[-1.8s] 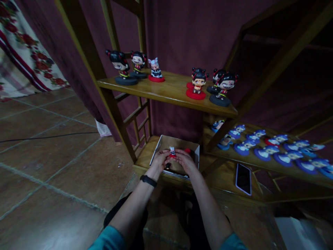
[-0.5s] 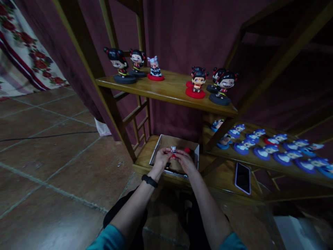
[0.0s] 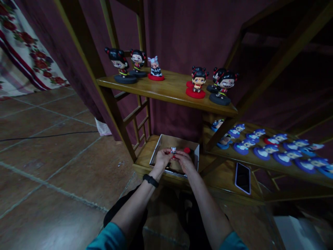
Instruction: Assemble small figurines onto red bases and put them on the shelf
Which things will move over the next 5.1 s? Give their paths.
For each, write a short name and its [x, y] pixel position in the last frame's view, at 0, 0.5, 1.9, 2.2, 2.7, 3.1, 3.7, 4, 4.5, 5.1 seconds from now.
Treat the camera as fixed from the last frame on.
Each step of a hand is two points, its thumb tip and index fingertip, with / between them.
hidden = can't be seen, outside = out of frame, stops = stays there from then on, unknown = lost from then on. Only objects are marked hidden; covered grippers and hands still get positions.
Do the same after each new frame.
white-haired figurine on red base: [174, 151] [176, 149] [181, 152] [181, 152] [175, 150] [169, 151] stops
left hand: [175, 154]/[173, 152] [176, 156]/[177, 151] [176, 158]/[179, 150] [176, 158]/[178, 150] [176, 157]/[178, 153] [171, 154]/[171, 152] [166, 154]/[165, 152] stops
right hand: [174, 155]/[175, 153] [177, 153]/[178, 152] [178, 154]/[179, 149] [178, 155]/[179, 149] [177, 153]/[177, 150] [171, 156]/[171, 153] [167, 157]/[168, 152] [169, 156]/[169, 151] [167, 158]/[166, 151] [169, 154]/[169, 151]

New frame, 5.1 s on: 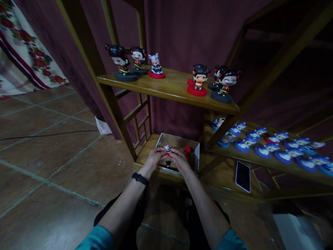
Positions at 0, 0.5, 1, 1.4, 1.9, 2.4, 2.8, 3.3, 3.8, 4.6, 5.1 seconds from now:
left hand: [168, 151]/[167, 151] [171, 154]/[169, 152] [170, 153]/[168, 151] [168, 153]/[167, 152] [170, 155]/[167, 149] [169, 152]/[169, 150] [169, 154]/[168, 151] [170, 155]/[168, 152] [169, 154]/[168, 150] [168, 155]/[167, 151] [168, 158]/[168, 156]
right hand: [170, 153]/[169, 150] [170, 154]/[170, 150] [171, 151]/[170, 151] [172, 151]/[171, 150] [170, 153]/[170, 152] [171, 152]/[171, 151] [170, 154]/[170, 151] [169, 155]/[171, 154] [170, 153]/[171, 152] [170, 154]/[170, 153] [169, 158]/[169, 157]

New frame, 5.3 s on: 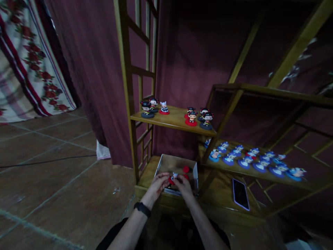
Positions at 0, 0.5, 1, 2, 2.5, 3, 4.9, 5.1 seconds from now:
white-haired figurine on red base: [173, 178] [178, 130] [175, 98] [177, 109] stops
black-haired small figurine: [169, 184] [169, 184] [169, 184] [169, 184] [169, 184] [169, 184] [173, 172] [173, 169]
round red base: [186, 177] [186, 177] [186, 177] [186, 177] [186, 177] [186, 177] [163, 173] [164, 173]
left hand: [169, 177]/[169, 174] [162, 176]/[162, 173] [156, 175]/[156, 171] [155, 172]/[156, 170] [159, 173]/[159, 169] [166, 168]/[167, 166] stops
right hand: [173, 178]/[173, 176] [177, 134]/[176, 130] [172, 100]/[174, 96] [174, 112]/[175, 111] [174, 152]/[169, 148] [187, 178]/[185, 172] [172, 173]/[173, 171] [173, 170]/[174, 168]

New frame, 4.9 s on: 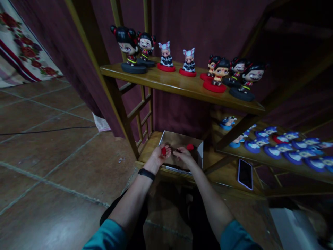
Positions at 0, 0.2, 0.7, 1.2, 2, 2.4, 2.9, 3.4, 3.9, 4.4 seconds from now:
black-haired small figurine: [175, 151] [175, 148] [175, 148] [176, 149] [177, 148] [178, 148] [179, 147] [180, 146] [180, 145] [181, 148]
round red base: [164, 151] [166, 150] [167, 150] [168, 149] [171, 148] [173, 148] [174, 145] [175, 144] [176, 144] [179, 145]
left hand: [165, 146]/[168, 146] [165, 146]/[169, 146] [167, 145]/[170, 145] [169, 146]/[170, 145] [171, 143]/[171, 146] [173, 147]/[174, 146] [176, 148]/[173, 147] [177, 148]/[173, 146] [178, 148]/[174, 146] [177, 150]/[181, 147]
right hand: [174, 153]/[176, 151] [175, 151]/[176, 147] [176, 148]/[174, 145] [176, 151]/[175, 146] [176, 149]/[176, 147] [177, 148]/[177, 146] [178, 148]/[178, 146] [179, 148]/[179, 144] [179, 148]/[179, 144] [180, 149]/[182, 147]

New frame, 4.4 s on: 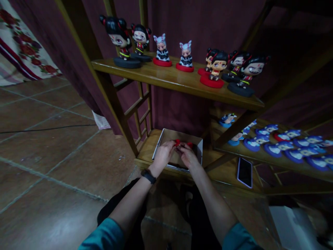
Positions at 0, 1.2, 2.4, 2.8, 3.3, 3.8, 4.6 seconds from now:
left hand: [176, 148]/[179, 145] [179, 152]/[184, 147] [176, 147]/[174, 142] [174, 146]/[174, 142] [168, 141]/[171, 142] [171, 146]/[172, 141] [170, 143]/[175, 145]

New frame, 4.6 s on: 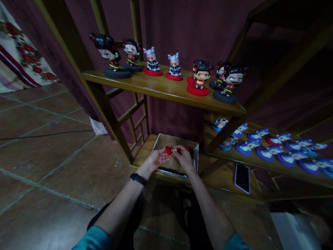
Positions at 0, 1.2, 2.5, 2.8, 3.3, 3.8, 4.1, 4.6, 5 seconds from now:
round red base: [168, 151] [169, 152] [167, 156] [169, 154] [169, 156] stops
left hand: [165, 148]/[170, 151] [168, 148]/[169, 151] [169, 150]/[169, 155] [169, 151]/[169, 153] [169, 153]/[170, 153] stops
right hand: [174, 152]/[174, 148] [173, 153]/[171, 151] [172, 155]/[168, 153] [172, 154]/[171, 146] [171, 154]/[171, 151] [171, 155]/[172, 154] [172, 153]/[173, 151] stops

